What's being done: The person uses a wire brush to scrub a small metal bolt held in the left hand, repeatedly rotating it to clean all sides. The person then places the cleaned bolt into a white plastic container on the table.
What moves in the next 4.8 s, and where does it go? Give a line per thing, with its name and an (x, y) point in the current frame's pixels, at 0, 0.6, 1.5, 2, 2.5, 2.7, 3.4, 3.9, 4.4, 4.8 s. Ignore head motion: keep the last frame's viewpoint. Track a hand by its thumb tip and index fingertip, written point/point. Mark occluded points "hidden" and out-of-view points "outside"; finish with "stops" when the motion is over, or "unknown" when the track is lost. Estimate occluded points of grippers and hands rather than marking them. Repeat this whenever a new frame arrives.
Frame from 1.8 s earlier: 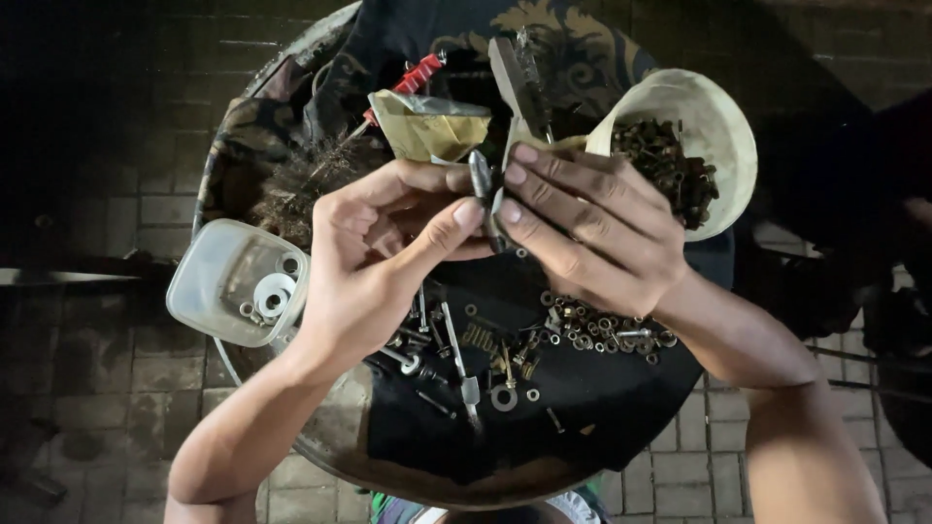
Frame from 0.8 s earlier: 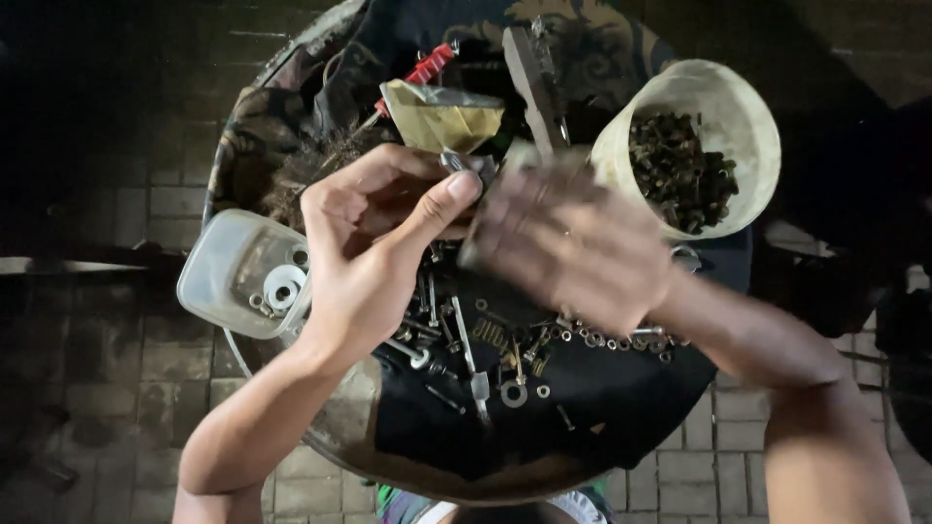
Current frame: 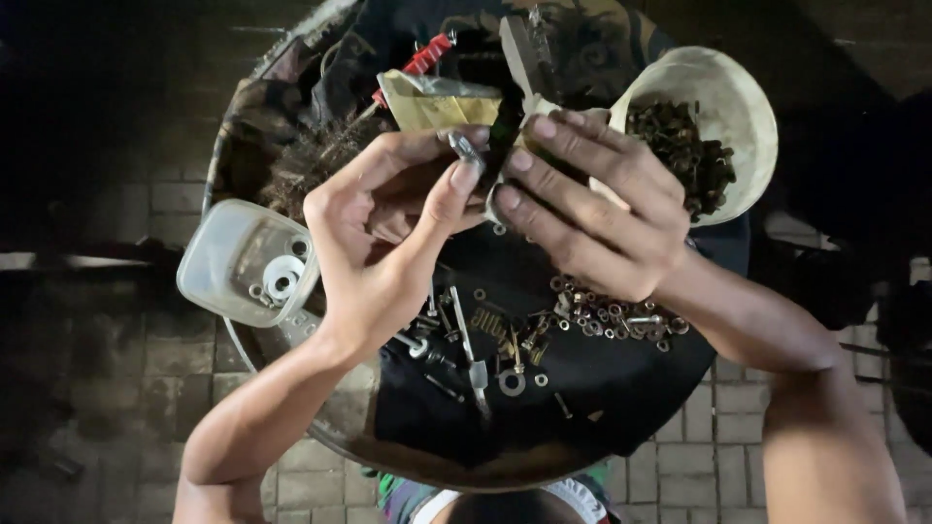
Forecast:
small threaded metal bolt: (469, 156) (469, 168) (476, 164) (484, 169) (476, 192) (469, 186) (466, 183) (466, 183) (463, 181) (458, 189)
folded piece of sandpaper: (533, 151) (509, 223) (513, 220) (506, 242) (504, 244) (503, 248) (515, 214) (512, 180) (509, 193) (514, 189)
left hand: (471, 175)/(475, 142) (472, 190)/(465, 166) (478, 184)/(463, 167) (485, 178)/(473, 182) (490, 208)/(465, 198) (478, 203)/(464, 191) (468, 176)/(450, 166) (485, 207)/(448, 198) (486, 198)/(463, 195) (478, 208)/(456, 205)
right hand: (507, 200)/(505, 194) (480, 265)/(479, 264) (467, 268)/(477, 270) (447, 301)/(466, 294) (462, 287)/(480, 289) (455, 300)/(465, 302) (463, 274)/(485, 261) (473, 208)/(489, 221) (467, 222)/(477, 228) (538, 181)/(517, 163)

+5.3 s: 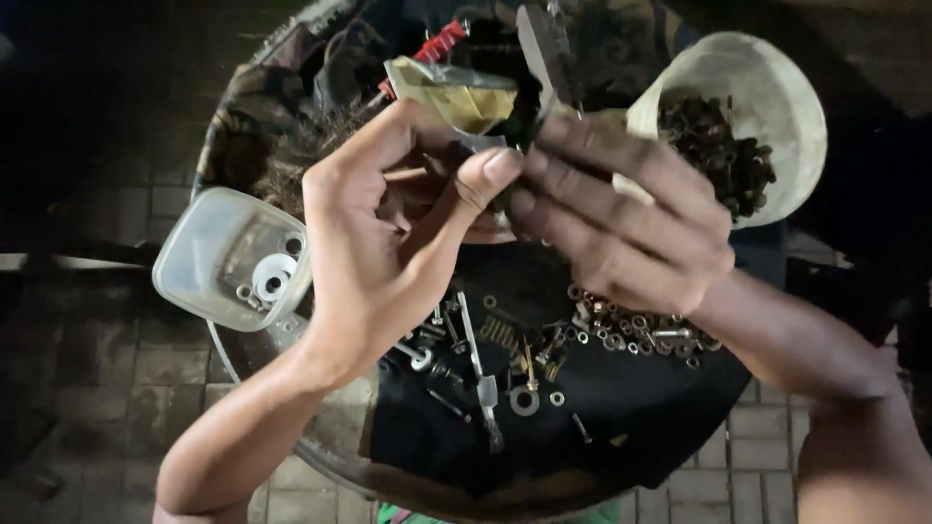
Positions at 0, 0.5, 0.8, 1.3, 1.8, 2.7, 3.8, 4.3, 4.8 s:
folded piece of sandpaper: (550, 153) (553, 159) (522, 217) (519, 223) (518, 231) (529, 191) (554, 179) (559, 168) (532, 197)
left hand: (513, 165)/(486, 163) (518, 167)/(489, 161) (510, 156)/(453, 185) (507, 159)/(461, 179) (502, 162)/(455, 183) (506, 157)/(449, 194) (505, 187)/(485, 179) (496, 170)/(491, 140) (492, 170)/(496, 144)
right hand: (510, 202)/(522, 195) (510, 198)/(524, 197) (476, 258)/(483, 252) (469, 287)/(478, 273) (472, 288)/(478, 289) (474, 230)/(496, 226) (509, 231)/(527, 219) (545, 254)/(532, 217) (498, 223)/(518, 223)

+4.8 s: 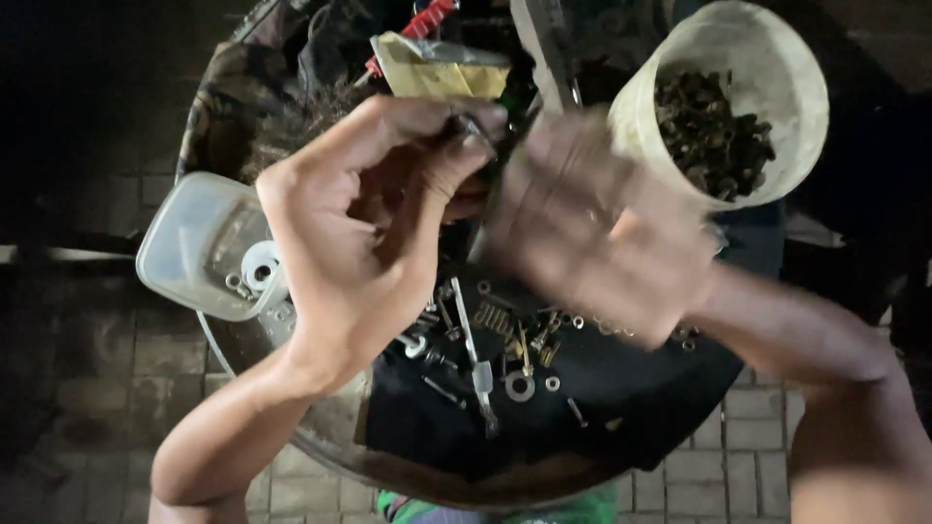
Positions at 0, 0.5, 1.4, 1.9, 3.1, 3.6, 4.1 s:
small threaded metal bolt: (478, 135) (482, 131) (473, 127) (486, 128) (482, 132) (482, 143) (477, 112)
folded piece of sandpaper: (521, 178) (528, 201) (545, 130) (548, 153) (536, 154) (530, 204) (527, 198)
left hand: (478, 149)/(481, 121) (478, 146)/(482, 117) (489, 151)/(480, 123) (502, 151)/(468, 160) (481, 140)/(484, 117) (481, 148)/(473, 116) (491, 132)/(479, 116)
right hand: (487, 206)/(507, 206) (530, 226)/(526, 199) (494, 202)/(510, 194) (537, 251)/(515, 198) (525, 219)/(514, 200) (503, 230)/(516, 218) (514, 221)/(520, 200)

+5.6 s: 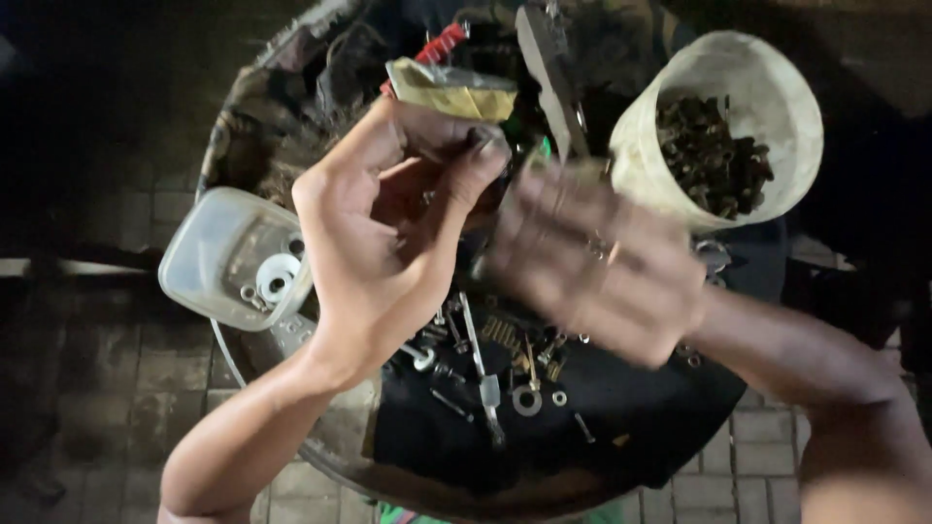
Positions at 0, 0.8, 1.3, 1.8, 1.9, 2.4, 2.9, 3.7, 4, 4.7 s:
small threaded metal bolt: (485, 141) (499, 143) (488, 136) (488, 137) (491, 132) (497, 150) (504, 161) (511, 169) (508, 163) (509, 171)
folded piece of sandpaper: (524, 218) (533, 193) (538, 172) (544, 151) (536, 168) (536, 186) (524, 233) (568, 148) (555, 177) (561, 148)
left hand: (502, 150)/(484, 145) (503, 157)/(499, 125) (494, 150)/(478, 127) (491, 147)/(484, 110) (487, 142)/(478, 113) (487, 148)/(477, 115) (482, 150)/(492, 135) (484, 162)/(492, 150) (492, 158)/(498, 137) (491, 165)/(499, 146)
right hand: (518, 231)/(519, 226) (523, 255)/(518, 227) (523, 238)/(520, 223) (528, 224)/(512, 203) (540, 219)/(523, 194) (533, 220)/(530, 199) (519, 239)/(508, 222) (545, 214)/(539, 215) (555, 252)/(548, 223) (547, 231)/(543, 211)

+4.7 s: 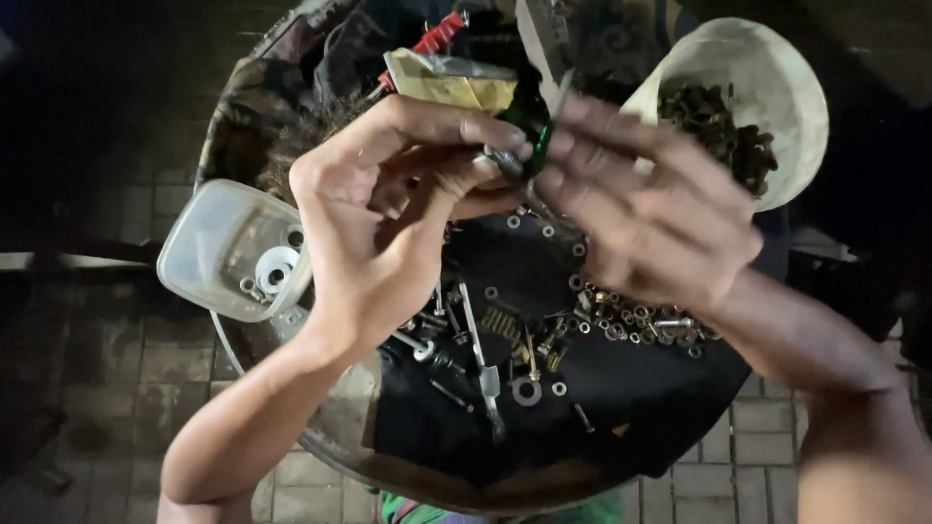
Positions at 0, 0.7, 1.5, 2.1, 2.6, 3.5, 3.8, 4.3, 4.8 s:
small threaded metal bolt: (507, 163) (503, 161) (510, 173) (504, 159) (501, 145) (494, 152) (487, 149) (481, 140) (489, 149)
folded piece of sandpaper: (559, 141) (557, 144) (553, 213) (550, 200) (555, 171) (532, 229) (522, 227) stops
left hand: (488, 158)/(496, 139) (487, 156)/(493, 138) (490, 161)/(492, 144) (495, 159)/(488, 135) (496, 153)/(487, 130) (503, 162)/(493, 130) (504, 147)/(483, 139) (493, 142)/(475, 125) (496, 152)/(486, 133)
right hand: (545, 224)/(541, 204) (539, 222)/(533, 224) (545, 248)/(552, 242) (528, 260)/(532, 250) (545, 237)/(538, 236) (541, 222)/(534, 234) (507, 260)/(513, 245) (499, 260)/(510, 250) (507, 253)/(514, 252)

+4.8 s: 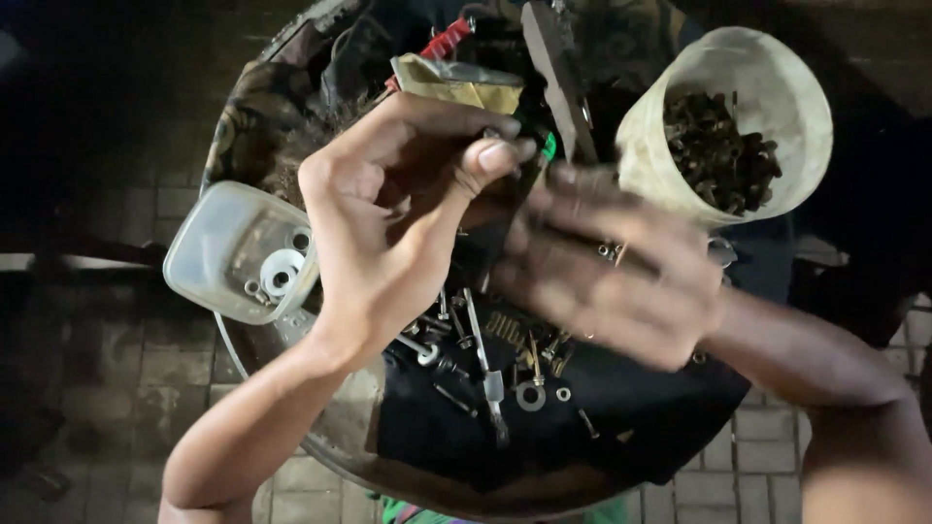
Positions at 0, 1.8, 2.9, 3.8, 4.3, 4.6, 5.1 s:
small threaded metal bolt: (499, 144) (505, 156) (501, 153) (499, 166) (501, 132) (505, 139) (510, 139)
folded piece of sandpaper: (530, 227) (562, 133) (526, 216) (584, 114) (551, 165) (559, 166) (543, 195)
left hand: (507, 147)/(497, 127) (494, 133)/(486, 110) (498, 128)/(476, 118) (485, 130)/(469, 119) (497, 124)/(486, 105) (501, 127)/(479, 118) (515, 135)/(500, 106)
right hand: (515, 250)/(522, 248) (595, 170)/(558, 162) (572, 235)/(566, 226) (599, 211)/(564, 181) (504, 230)/(510, 221) (519, 232)/(515, 228) (525, 250)/(524, 234)

